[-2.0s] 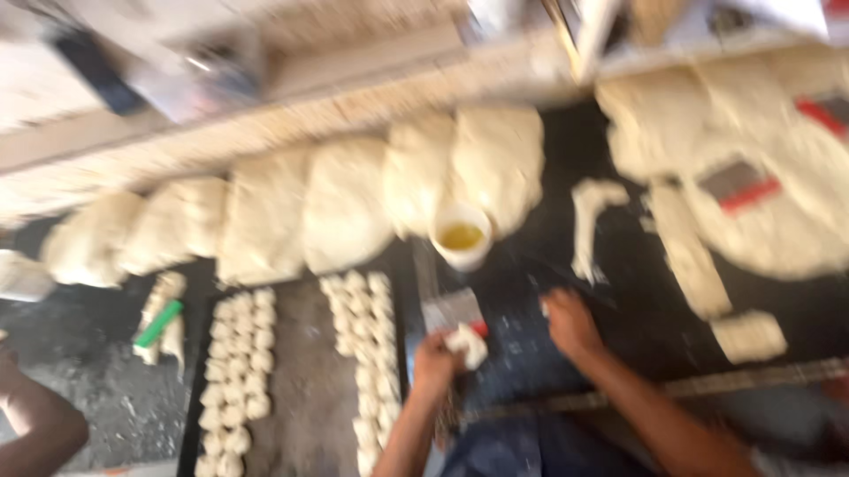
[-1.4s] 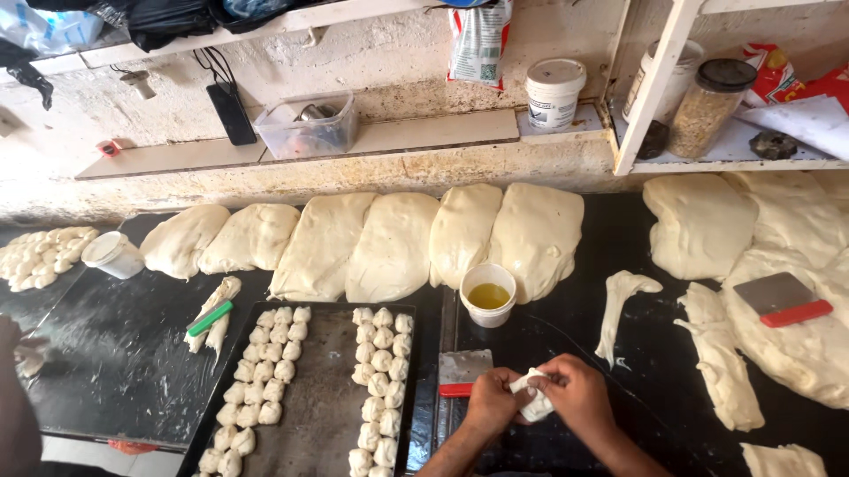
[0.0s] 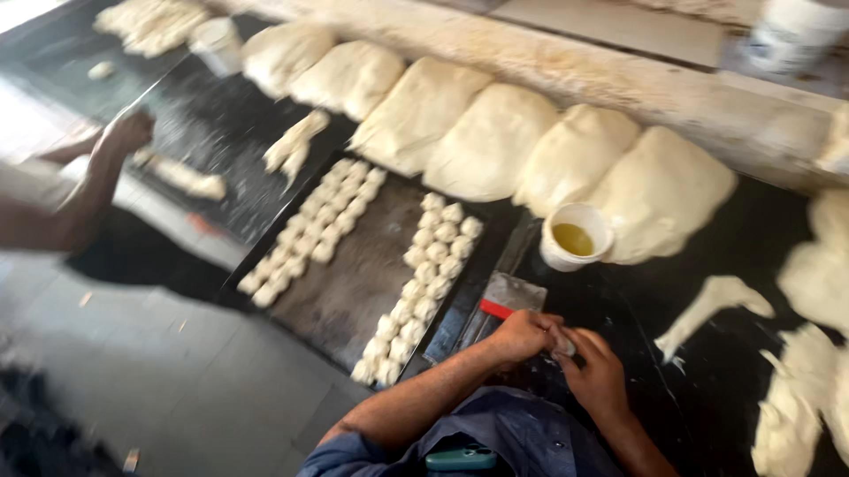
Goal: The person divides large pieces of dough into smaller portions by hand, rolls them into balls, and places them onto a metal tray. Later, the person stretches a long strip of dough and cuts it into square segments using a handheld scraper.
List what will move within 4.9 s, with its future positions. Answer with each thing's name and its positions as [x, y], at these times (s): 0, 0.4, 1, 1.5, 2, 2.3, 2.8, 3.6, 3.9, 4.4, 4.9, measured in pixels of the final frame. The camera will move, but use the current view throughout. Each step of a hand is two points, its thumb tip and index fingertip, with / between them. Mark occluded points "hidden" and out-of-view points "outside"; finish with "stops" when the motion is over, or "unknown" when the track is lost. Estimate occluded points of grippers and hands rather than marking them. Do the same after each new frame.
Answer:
small dough piece: [564, 344] [497, 297] [452, 288] [420, 283] stops
small dough piece: hidden hidden hidden outside [700, 440] [602, 363] [588, 349] [591, 353] [592, 348] [583, 372] [586, 340]
left hand: [559, 345]/[567, 342] [460, 297]/[462, 291] [392, 300]/[389, 291] [514, 323]/[517, 314] [609, 397]/[617, 382] [598, 368]/[601, 353] [579, 355]/[584, 338] [588, 366]/[598, 353] [584, 352]/[590, 320] [563, 360]/[566, 351] [577, 352]/[581, 302]
right hand: [559, 358]/[566, 332] [500, 305]/[505, 284] [460, 277]/[460, 267] outside [692, 451]/[706, 444] [624, 366]/[621, 350] [592, 354]/[600, 348] [600, 363]/[612, 349] [592, 360]/[594, 346] [580, 395]/[583, 382] [625, 344]/[632, 338]

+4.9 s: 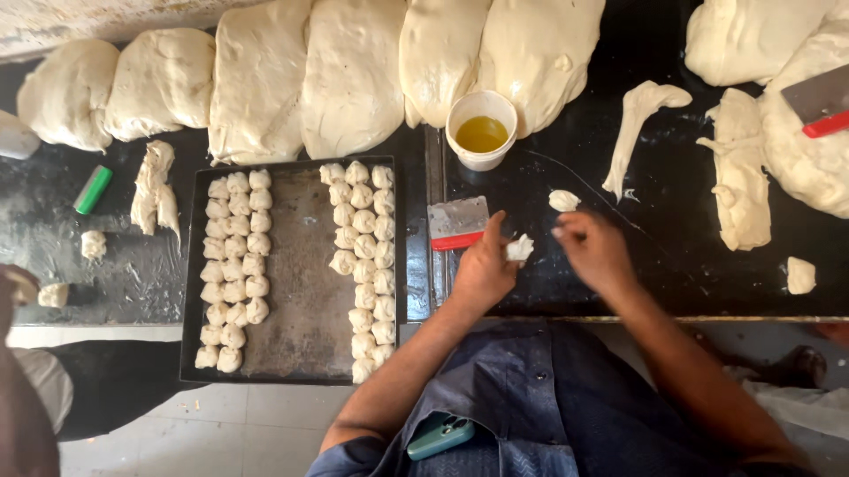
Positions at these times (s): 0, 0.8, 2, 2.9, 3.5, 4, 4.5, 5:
small dough piece: [519, 248] [479, 257] hidden [341, 311] stops
small dough piece: [800, 276] [800, 276] [800, 276] [489, 253] [496, 264] [523, 271] [518, 268] [527, 268]
small dough scrap: [564, 200] [564, 200] [564, 200] [560, 218] hidden hidden hidden hidden
left hand: [517, 260]/[501, 210] [481, 261]/[479, 245] [378, 286]/[375, 274] [490, 255]/[489, 242] [494, 266]/[485, 249] [515, 269]/[514, 257] [517, 265]/[511, 241] [539, 279]/[521, 228]
right hand: [558, 230]/[564, 219] [492, 270]/[488, 260] [569, 227]/[576, 213] [550, 222]/[552, 202] [593, 220]/[592, 212] [528, 279]/[531, 254] [527, 299]/[524, 284] [535, 263]/[528, 248]

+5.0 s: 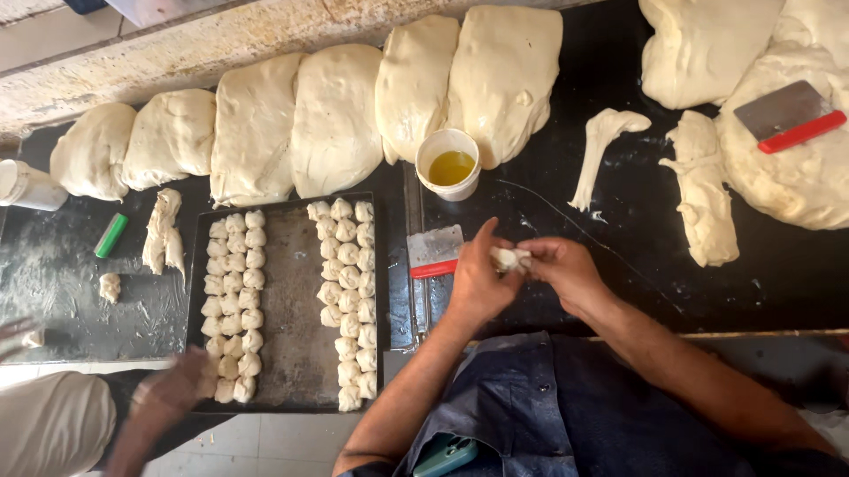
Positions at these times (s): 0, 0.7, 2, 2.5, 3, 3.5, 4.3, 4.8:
small dough piece: [509, 260] [508, 254] [286, 379] [328, 358] [374, 335] stops
long thick dough strip: [702, 188] [702, 188] hidden hidden [694, 203] [774, 194] [790, 295] [721, 296]
left hand: [523, 271]/[500, 223] [503, 268]/[498, 226] [294, 398]/[287, 392] [348, 340]/[341, 333] [507, 283]/[504, 273] [713, 267]/[677, 213] [720, 315]/[714, 311] [631, 312]/[616, 298]
right hand: [520, 257]/[513, 245] [538, 231]/[541, 232] [319, 352]/[321, 345] [539, 222]/[543, 215] [672, 160]/[692, 134] [802, 185]/[833, 150] outside [838, 330]/[821, 288]

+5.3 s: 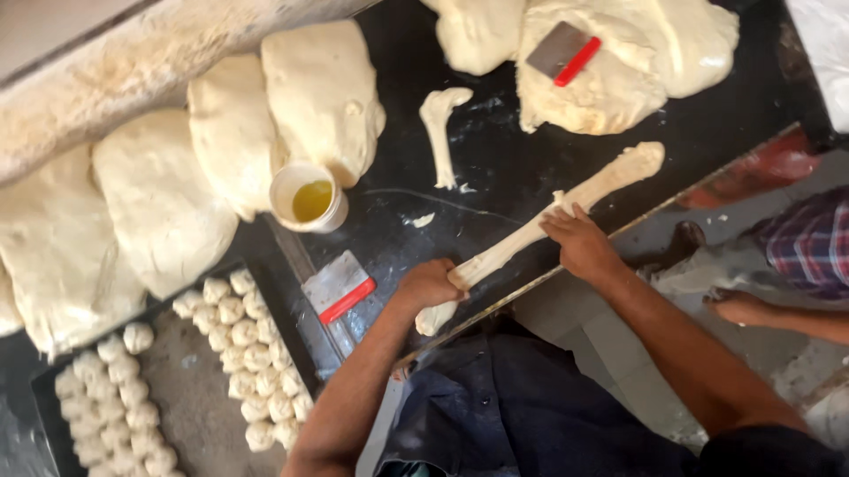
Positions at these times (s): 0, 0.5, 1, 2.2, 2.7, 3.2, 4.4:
long thick dough strip: [541, 228] [533, 210] [525, 207] [496, 235] stops
red-handled metal scraper: [564, 53] [564, 53] [564, 53] [564, 53] [524, 86] [483, 120] [455, 254]
left hand: [465, 294]/[454, 271] [438, 301]/[427, 277] [398, 306]/[393, 289] [309, 441]/[295, 437] [305, 342]/[296, 337] [308, 292]/[311, 288] [327, 326]/[330, 319]
right hand: [567, 243]/[540, 220] [500, 270]/[472, 256] [449, 304]/[419, 295] [514, 85]/[504, 75] [486, 75]/[479, 62] [472, 138]/[474, 126] [449, 238]/[445, 219]

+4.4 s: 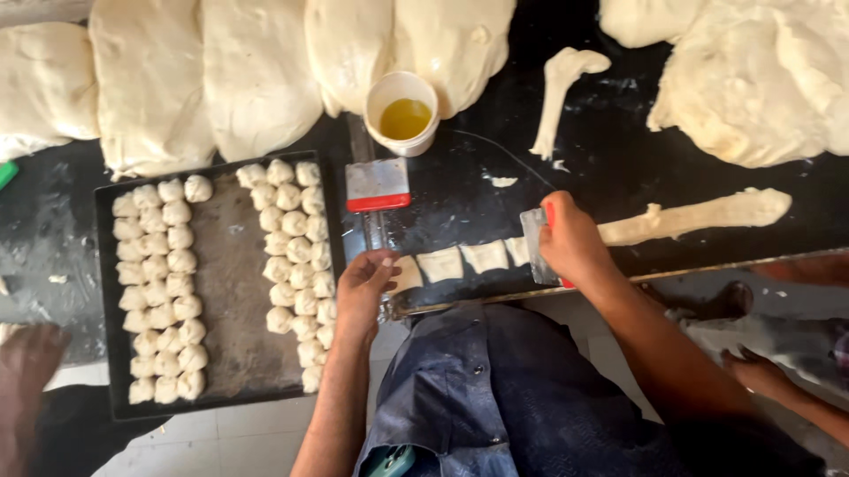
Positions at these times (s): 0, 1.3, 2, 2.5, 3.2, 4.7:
red-handled metal scraper: [544, 245] [719, 228] [836, 70] [803, 36] stops
cut dough portion: [402, 273] [402, 273] [384, 262] [369, 252] [382, 248] [382, 262]
left hand: [387, 261]/[391, 255] [401, 243]/[404, 238] [397, 249]/[385, 244] [366, 243]/[359, 253] [376, 248]/[377, 235] [378, 263]/[370, 251]
right hand: [543, 226]/[548, 205] [734, 204]/[747, 189] outside [498, 202]/[505, 177] [497, 207]/[494, 197] [521, 157]/[522, 153]

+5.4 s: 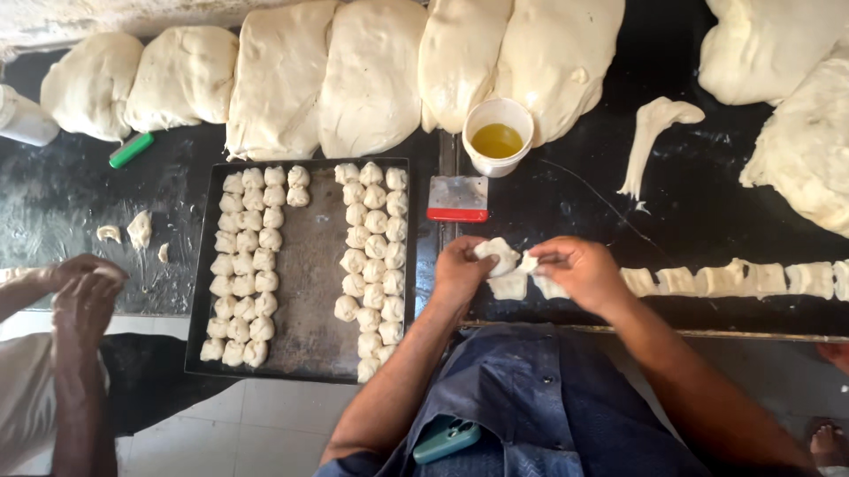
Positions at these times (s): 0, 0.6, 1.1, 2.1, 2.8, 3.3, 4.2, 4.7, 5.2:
cut dough portion: [497, 254] [510, 256] [523, 259] [517, 253] [519, 278] [366, 219] [307, 174] stops
cut dough portion: [508, 284] [508, 284] [508, 284] [508, 284] [508, 284] [508, 284] [508, 284] [476, 282] [445, 261]
left hand: [497, 260]/[489, 245] [501, 258]/[503, 243] [530, 272]/[517, 233] [509, 266]/[509, 236] [490, 272]/[501, 258] [380, 314]/[379, 304] [367, 306]/[367, 296] [478, 275]/[475, 269] [450, 263]/[435, 250]
right hand: [539, 268]/[533, 251] [518, 279]/[515, 265] [530, 260]/[531, 246] [525, 249]/[530, 241] [512, 294]/[509, 264] [352, 234]/[344, 220] [436, 268]/[447, 259] [512, 238]/[503, 229] [597, 184]/[598, 183]

